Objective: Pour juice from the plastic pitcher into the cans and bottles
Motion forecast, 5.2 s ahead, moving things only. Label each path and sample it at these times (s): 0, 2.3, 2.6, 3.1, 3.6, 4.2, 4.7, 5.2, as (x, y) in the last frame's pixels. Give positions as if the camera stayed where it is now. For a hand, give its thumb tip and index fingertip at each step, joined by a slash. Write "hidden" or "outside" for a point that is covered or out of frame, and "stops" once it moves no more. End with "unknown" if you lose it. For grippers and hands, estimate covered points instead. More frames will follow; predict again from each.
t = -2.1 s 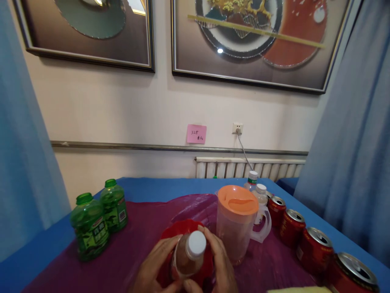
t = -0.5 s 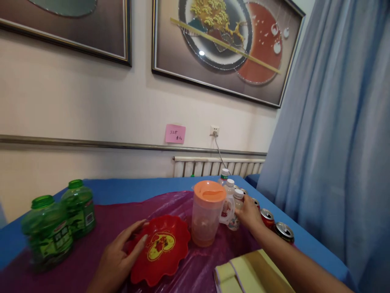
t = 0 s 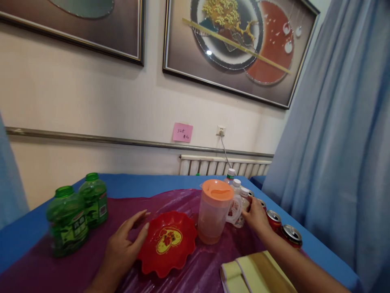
green plastic bottle: (68, 221) (102, 186) (140, 201) (166, 215) (169, 222) (170, 225) stops
plastic pitcher with orange lid: (214, 211) (214, 211) (214, 211) (214, 211) (214, 210) (210, 193) (206, 187) (203, 187)
left hand: (148, 225)/(147, 213) (116, 189)/(96, 182) (148, 209)/(138, 199) (171, 216)/(160, 201) (170, 233)/(165, 212) (169, 240)/(168, 216) (170, 243)/(169, 217) (171, 245)/(169, 218)

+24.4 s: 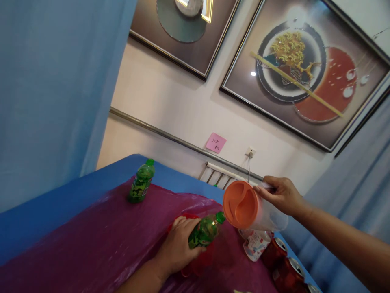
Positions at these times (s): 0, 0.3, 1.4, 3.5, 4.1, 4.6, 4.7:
green plastic bottle: (205, 231) (205, 231) (205, 232) (202, 226) (204, 226) (231, 234) (258, 248)
plastic pitcher with orange lid: (253, 210) (253, 210) (254, 211) (234, 213) (243, 209) stops
left hand: (202, 252)/(205, 226) (203, 251)/(205, 224) (202, 253)/(204, 226) (201, 237)/(199, 214) (203, 237)/(200, 214) (205, 239)/(201, 211) (204, 230)/(200, 210)
right hand: (254, 187)/(273, 195) (254, 188)/(272, 196) (254, 189)/(272, 196) (253, 213)/(248, 223) (229, 241)/(238, 219) (225, 246)/(235, 220) (255, 247)/(261, 232)

